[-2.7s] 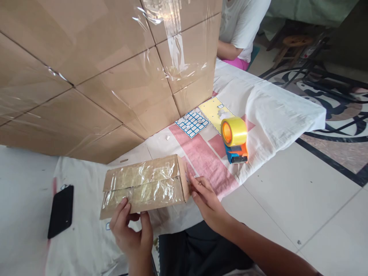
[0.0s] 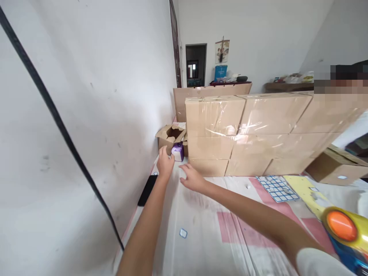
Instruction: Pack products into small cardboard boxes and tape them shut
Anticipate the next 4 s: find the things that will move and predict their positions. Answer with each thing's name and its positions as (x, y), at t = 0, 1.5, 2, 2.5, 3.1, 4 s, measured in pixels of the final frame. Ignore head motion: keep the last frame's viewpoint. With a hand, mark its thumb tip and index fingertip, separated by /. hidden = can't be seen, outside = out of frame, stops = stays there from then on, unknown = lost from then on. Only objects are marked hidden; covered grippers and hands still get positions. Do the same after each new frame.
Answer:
small cardboard box with loose flaps: (170, 139) hidden (261, 248) (268, 250) (256, 255) outside
purple product packet: (178, 152) (293, 238) (308, 240) (311, 241) (359, 230) outside
right hand: (182, 179)/(179, 168) (313, 258)/(297, 245) (318, 273)/(338, 245) (319, 261)/(327, 239) outside outside

